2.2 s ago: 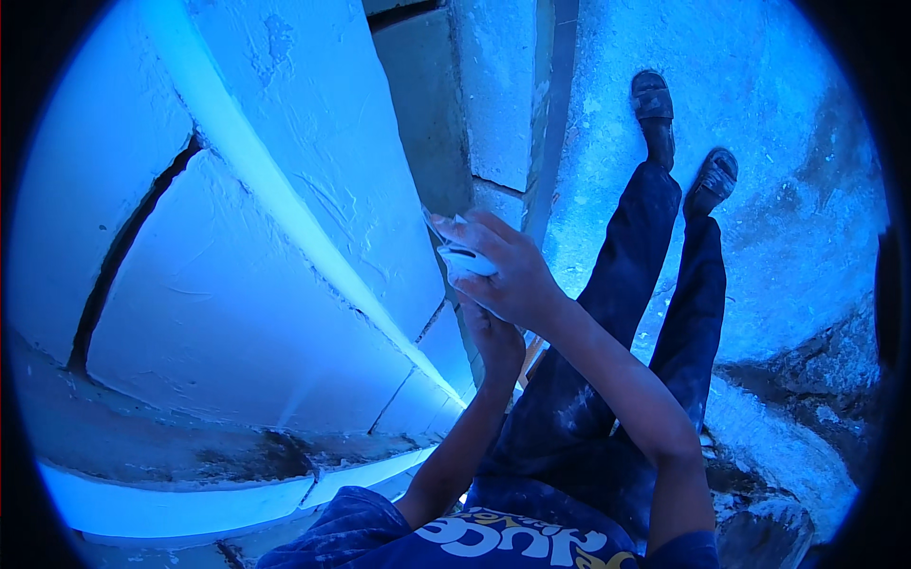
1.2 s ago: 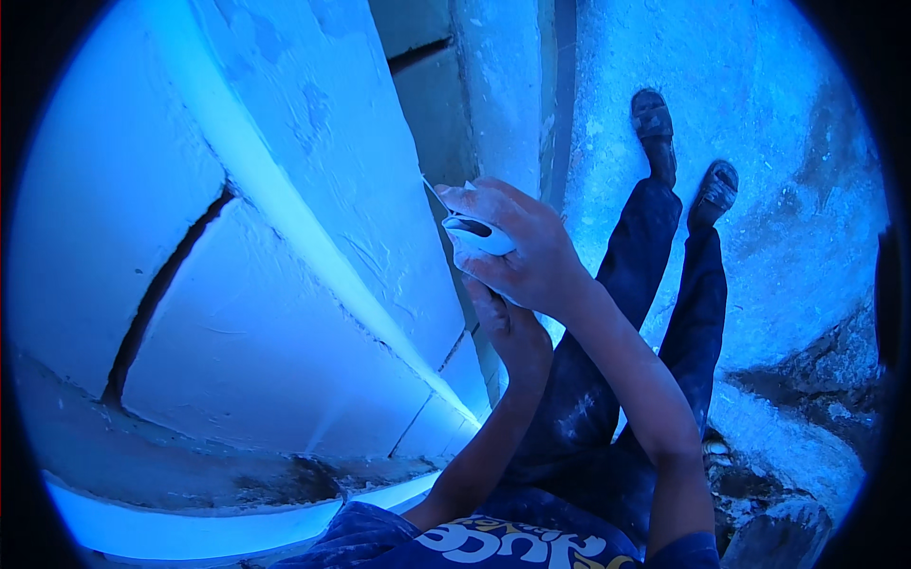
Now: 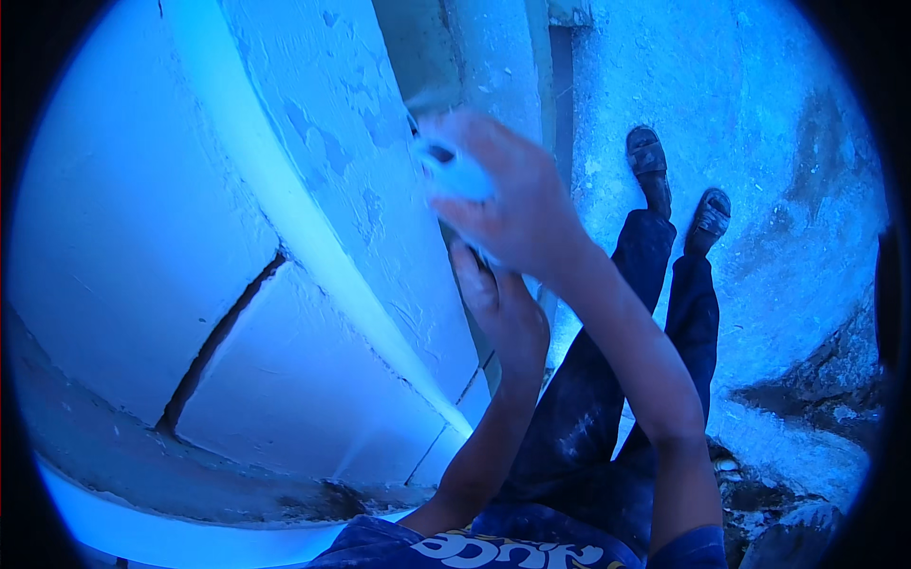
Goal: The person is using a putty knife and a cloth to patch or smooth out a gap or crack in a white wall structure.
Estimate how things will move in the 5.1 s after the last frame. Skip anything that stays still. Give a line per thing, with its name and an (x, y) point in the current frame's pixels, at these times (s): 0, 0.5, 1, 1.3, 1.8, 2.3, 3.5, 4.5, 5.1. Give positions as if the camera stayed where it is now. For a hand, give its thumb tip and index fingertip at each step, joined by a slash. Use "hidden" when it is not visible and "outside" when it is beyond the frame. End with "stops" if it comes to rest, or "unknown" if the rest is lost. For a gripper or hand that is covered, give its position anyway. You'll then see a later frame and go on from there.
metal putty knife: (480, 259) (469, 173) (454, 139) (458, 102) outside (511, 303) (390, 368) (371, 365) (372, 356)
folded white sanding cloth: (455, 168) (432, 53) (405, 8) outside outside outside (466, 365) (466, 310) (456, 371)
left hand: (500, 258)/(481, 226) (494, 180)/(475, 149) (482, 119)/(466, 106) (485, 87)/(462, 82) outside (523, 334)/(509, 292) (411, 388)/(392, 363) (395, 384)/(376, 360) (403, 378)/(375, 352)
right hand: (432, 213)/(418, 138) (413, 109)/(401, 34) (385, 50)/outside (376, 27)/outside outside (501, 5)/outside (450, 355)/(449, 332) (457, 341)/(448, 317) (469, 365)/(442, 346)

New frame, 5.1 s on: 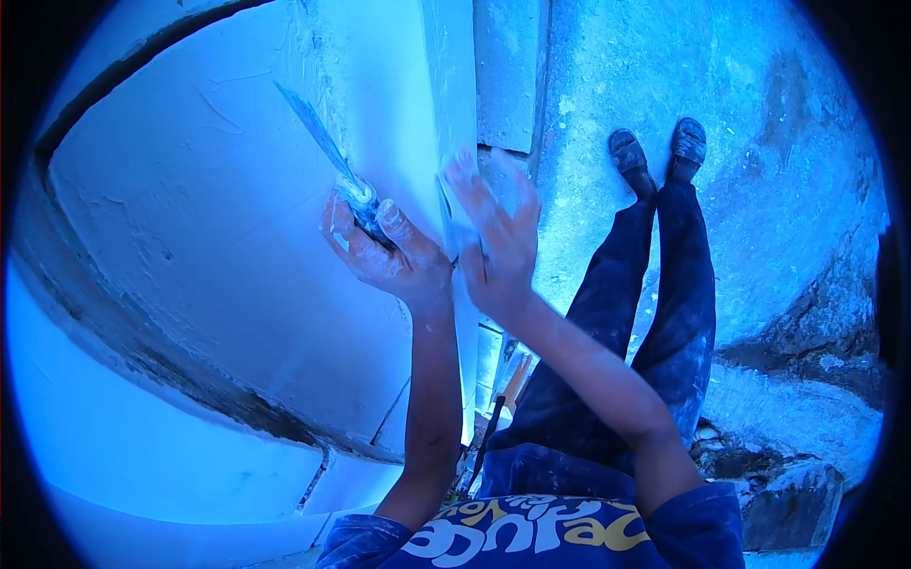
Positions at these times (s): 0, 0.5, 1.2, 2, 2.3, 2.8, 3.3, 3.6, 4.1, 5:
metal putty knife: (347, 179) (348, 168) (331, 186) (316, 193) (323, 187) (326, 192) (325, 192) (333, 189) (345, 190) (360, 195)
folded white sanding cloth: (458, 206) (479, 111) (472, 198) (449, 242) (457, 233) (471, 220) (480, 137) (471, 200) (478, 163) (480, 102)
left hand: (389, 202)/(350, 186) (389, 192)/(351, 174) (378, 218)/(341, 175) (369, 225)/(345, 182) (373, 220)/(340, 175) (375, 225)/(340, 178) (378, 219)/(336, 172) (381, 220)/(343, 176) (389, 222)/(351, 179) (389, 225)/(340, 184)
right hand: (472, 209)/(447, 152) (476, 144)/(461, 76) (475, 197)/(458, 136) (465, 236)/(433, 187) (476, 230)/(443, 176) (488, 223)/(454, 175) (474, 165)/(473, 129) (482, 204)/(473, 147) (491, 189)/(457, 129) (464, 155)/(484, 89)

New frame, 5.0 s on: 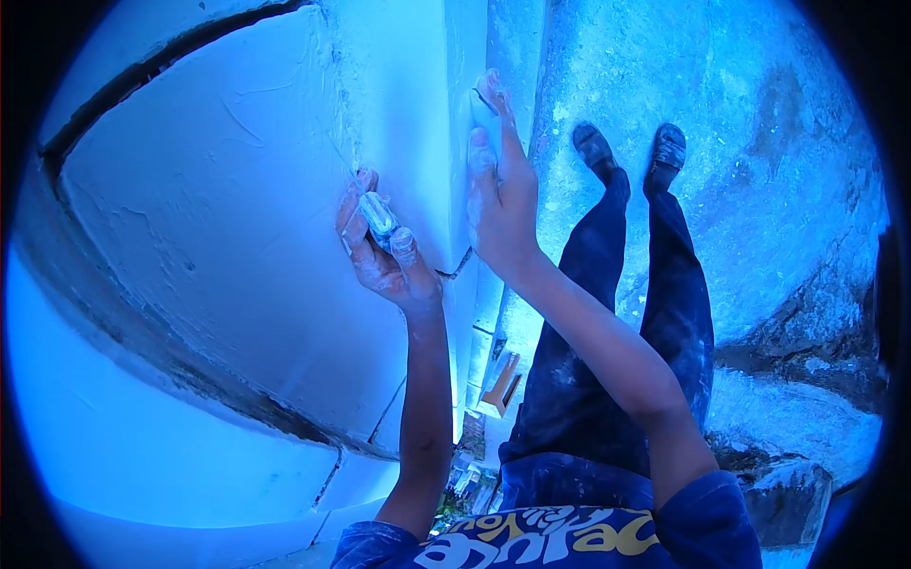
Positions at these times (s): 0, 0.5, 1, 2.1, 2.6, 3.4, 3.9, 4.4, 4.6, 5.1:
metal putty knife: (370, 206) (360, 218) (360, 210) (360, 190) (359, 191) (366, 191) (368, 204) (370, 201) (367, 202) (372, 196)
folded white sanding cloth: (487, 121) (474, 212) (466, 222) (460, 194) (461, 208) (467, 217) (482, 140) (483, 93) (476, 127) (482, 83)
right hand: (469, 171)/(490, 107) (478, 215)/(477, 157) (477, 227)/(459, 163) (476, 212)/(446, 151) (476, 226)/(453, 171) (483, 211)/(457, 148) (489, 149)/(460, 76) (484, 123)/(471, 53) (474, 133)/(466, 66) (477, 131)/(472, 61)

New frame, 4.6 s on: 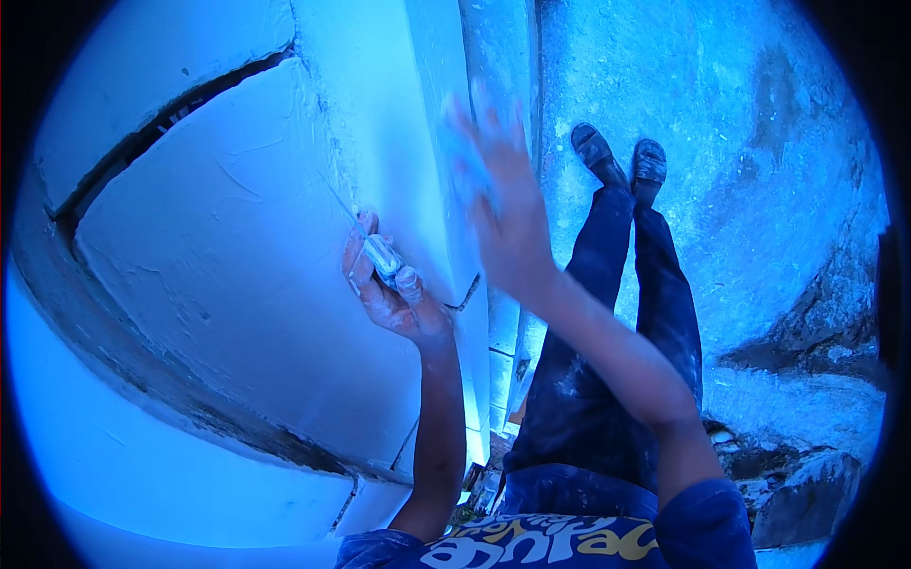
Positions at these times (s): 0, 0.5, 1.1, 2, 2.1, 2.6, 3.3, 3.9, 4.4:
metal putty knife: (370, 242) (374, 236) (374, 241) (375, 236) (382, 232) (393, 227) (383, 215) stops
folded white sanding cloth: (465, 161) (467, 117) (468, 125) (467, 180) (474, 189) (483, 89) (465, 123) (464, 208) (463, 184)
left hand: (400, 275)/(356, 238) (402, 274)/(365, 232) (405, 274)/(361, 229) (401, 274)/(358, 233) (409, 271)/(366, 228) (410, 261)/(378, 230) (413, 248)/(370, 222) stops
right hand: (465, 167)/(449, 101) (467, 164)/(454, 95) (474, 157)/(456, 82) (463, 194)/(455, 129) (468, 195)/(467, 129) (472, 148)/(488, 74) (470, 156)/(438, 86) (475, 202)/(437, 149) (476, 207)/(435, 146)

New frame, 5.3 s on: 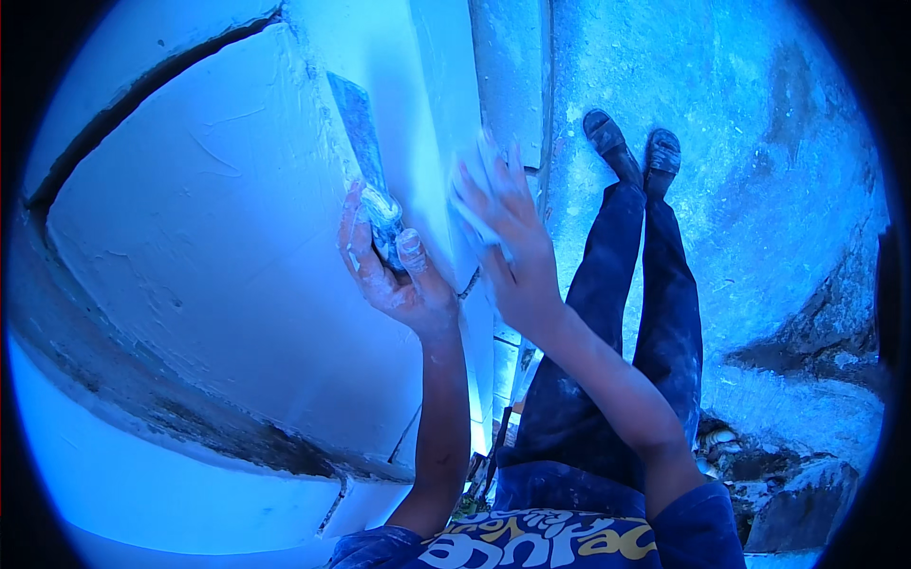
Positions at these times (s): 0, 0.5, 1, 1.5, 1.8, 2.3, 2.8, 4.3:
metal putty knife: (374, 192) (378, 193) (373, 192) (372, 194) (370, 193) (368, 194) (371, 193) (351, 207)
folded white sanding cloth: (475, 218) (476, 176) (470, 236) (474, 201) (475, 200) (473, 232) (476, 190) (471, 202)
left hand: (409, 233)/(364, 203) (407, 230)/(362, 200) (406, 236)/(360, 200) (403, 235)/(359, 202) (401, 239)/(357, 199) (400, 240)/(359, 205) (400, 235)/(362, 200) (386, 250)/(346, 209)
right hand: (492, 222)/(444, 167) (495, 193)/(447, 137) (472, 236)/(440, 186) (482, 224)/(460, 161) (493, 228)/(449, 165) (491, 238)/(449, 180) (494, 214)/(447, 155) (475, 212)/(438, 144)

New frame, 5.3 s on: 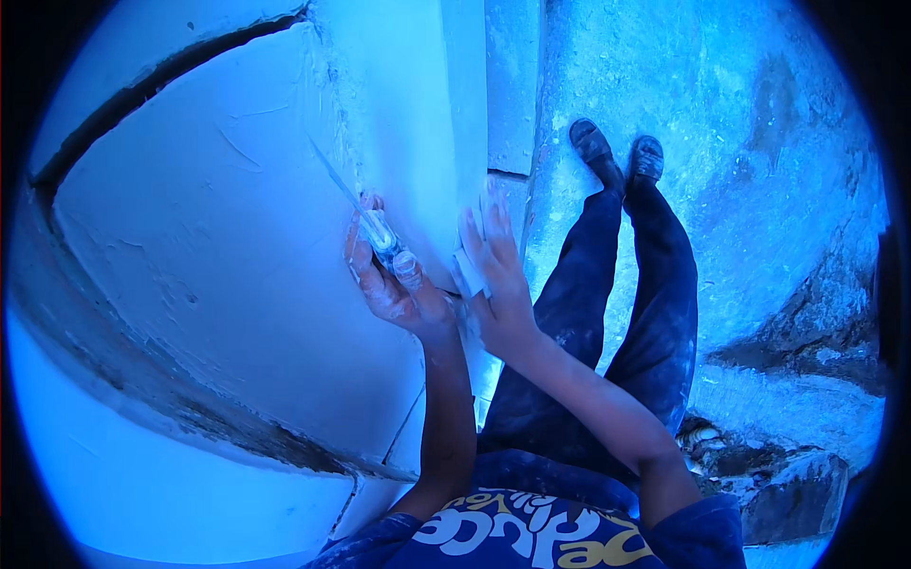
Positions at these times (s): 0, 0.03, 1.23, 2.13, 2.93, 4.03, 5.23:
metal putty knife: (366, 218) (365, 214) (376, 216) (389, 222) (392, 214) (384, 211) (374, 210)
folded white sanding cloth: (470, 270) (470, 260) (477, 103) (488, 117) (490, 164) (481, 163) (423, 16)
left hand: (397, 255)/(356, 214) (396, 255)/(356, 215) (406, 251)/(373, 220) (410, 253)/(379, 224) (408, 251)/(376, 221) (409, 246)/(373, 216) (408, 246)/(371, 212)
right hand: (469, 253)/(454, 193) (466, 249)/(454, 186) (440, 123)/(457, 47) (474, 149)/(503, 81) (471, 193)/(469, 137) (468, 177)/(458, 118) (442, 70)/outside

